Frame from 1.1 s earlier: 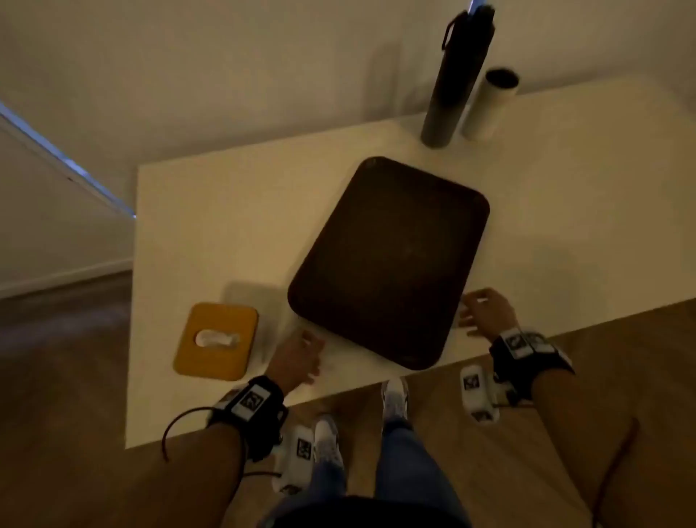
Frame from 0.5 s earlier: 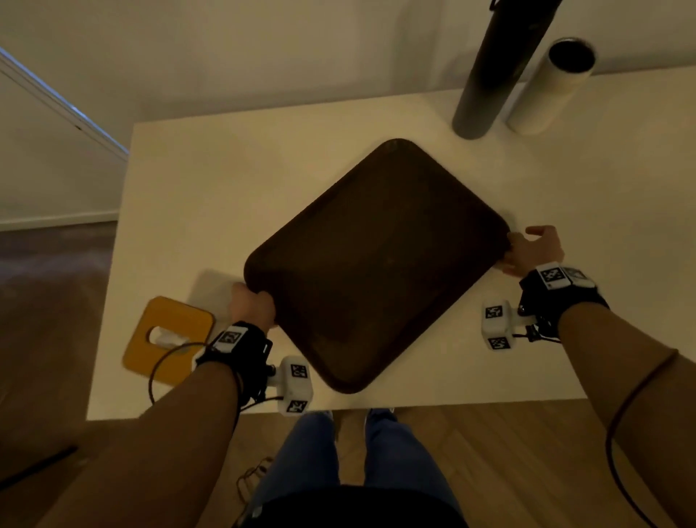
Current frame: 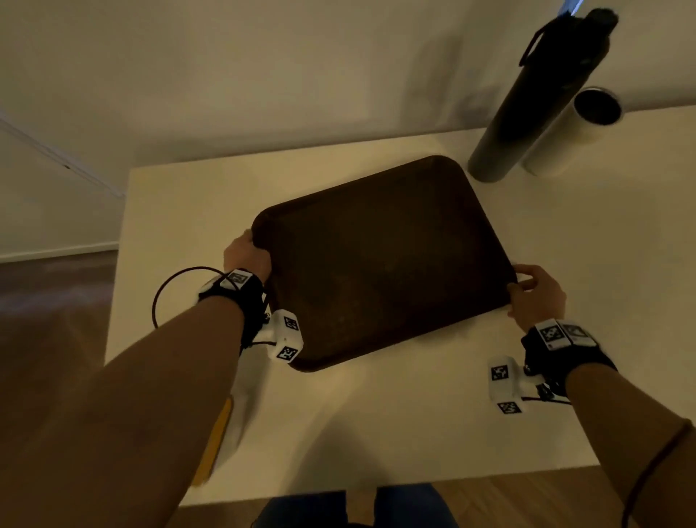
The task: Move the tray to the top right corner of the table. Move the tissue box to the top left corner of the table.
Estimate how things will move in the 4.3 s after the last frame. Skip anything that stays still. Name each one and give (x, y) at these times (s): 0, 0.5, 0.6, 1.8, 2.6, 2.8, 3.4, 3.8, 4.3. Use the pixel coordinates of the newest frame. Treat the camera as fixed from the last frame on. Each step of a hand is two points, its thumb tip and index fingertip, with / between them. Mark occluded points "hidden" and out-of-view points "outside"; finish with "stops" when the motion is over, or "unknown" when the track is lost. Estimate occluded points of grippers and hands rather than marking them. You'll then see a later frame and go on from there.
dark brown tray: (381, 261) (367, 220) (366, 217) (369, 208) stops
tissue box with orange lid: (209, 438) (209, 438) (209, 438) (209, 438) (164, 343) (145, 264) (142, 176) (142, 176) (137, 173)
left hand: (255, 254)/(250, 236) (249, 192)/(249, 173) (250, 187)/(250, 169) (164, 345)/(172, 354) (130, 325)/(145, 328) (113, 245)/(123, 255) (115, 161)/(129, 172) (104, 156)/(119, 171) (106, 161)/(117, 158)
right hand: (511, 285)/(507, 271) (484, 265)/(484, 251) (481, 262)/(482, 249) (308, 353)/(308, 346) (188, 332)/(205, 309) (167, 255)/(187, 240) (154, 165)/(173, 165) (161, 165)/(193, 160) (161, 192)/(175, 168)

